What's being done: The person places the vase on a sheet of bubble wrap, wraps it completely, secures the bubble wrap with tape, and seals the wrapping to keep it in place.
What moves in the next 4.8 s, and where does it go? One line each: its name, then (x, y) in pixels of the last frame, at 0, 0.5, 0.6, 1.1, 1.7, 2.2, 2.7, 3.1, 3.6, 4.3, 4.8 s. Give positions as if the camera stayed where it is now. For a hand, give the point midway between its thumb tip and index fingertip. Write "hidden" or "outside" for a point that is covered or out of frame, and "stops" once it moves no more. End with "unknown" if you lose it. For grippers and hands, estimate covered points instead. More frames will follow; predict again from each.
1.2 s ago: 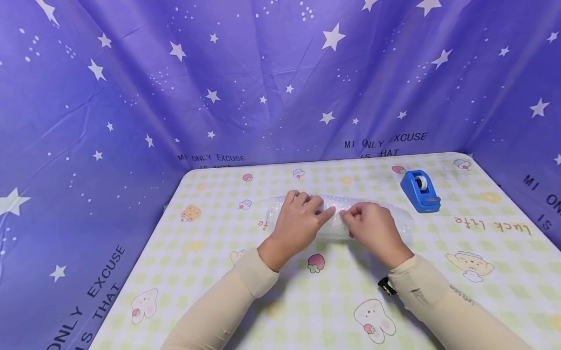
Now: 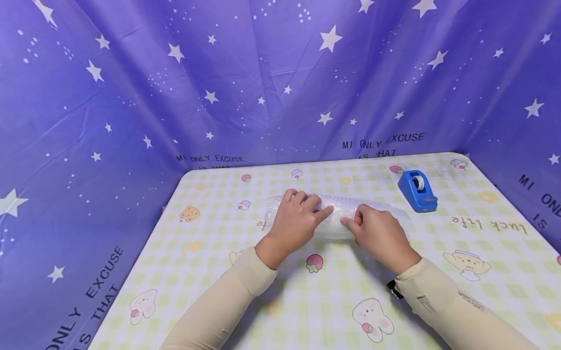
vase in bubble wrap: (337, 218) (337, 218) (337, 218) (337, 219) (332, 219) (327, 222) (330, 225) (324, 226) (320, 226) stops
left hand: (334, 209) (328, 207) (329, 202) (327, 203) (323, 212) (322, 211) (328, 219) (316, 215) (311, 211) (318, 205) (326, 203)
right hand: (359, 226) (356, 239) (350, 243) (344, 236) (347, 230) (350, 227) (353, 214) (347, 208) (353, 208) (345, 209) (343, 206)

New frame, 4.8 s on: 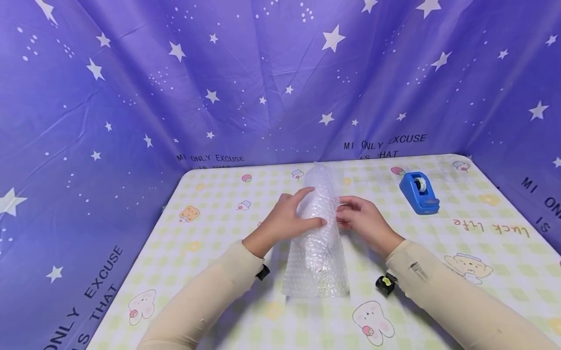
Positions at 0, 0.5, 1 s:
left hand: (328, 204) (339, 213) (338, 214)

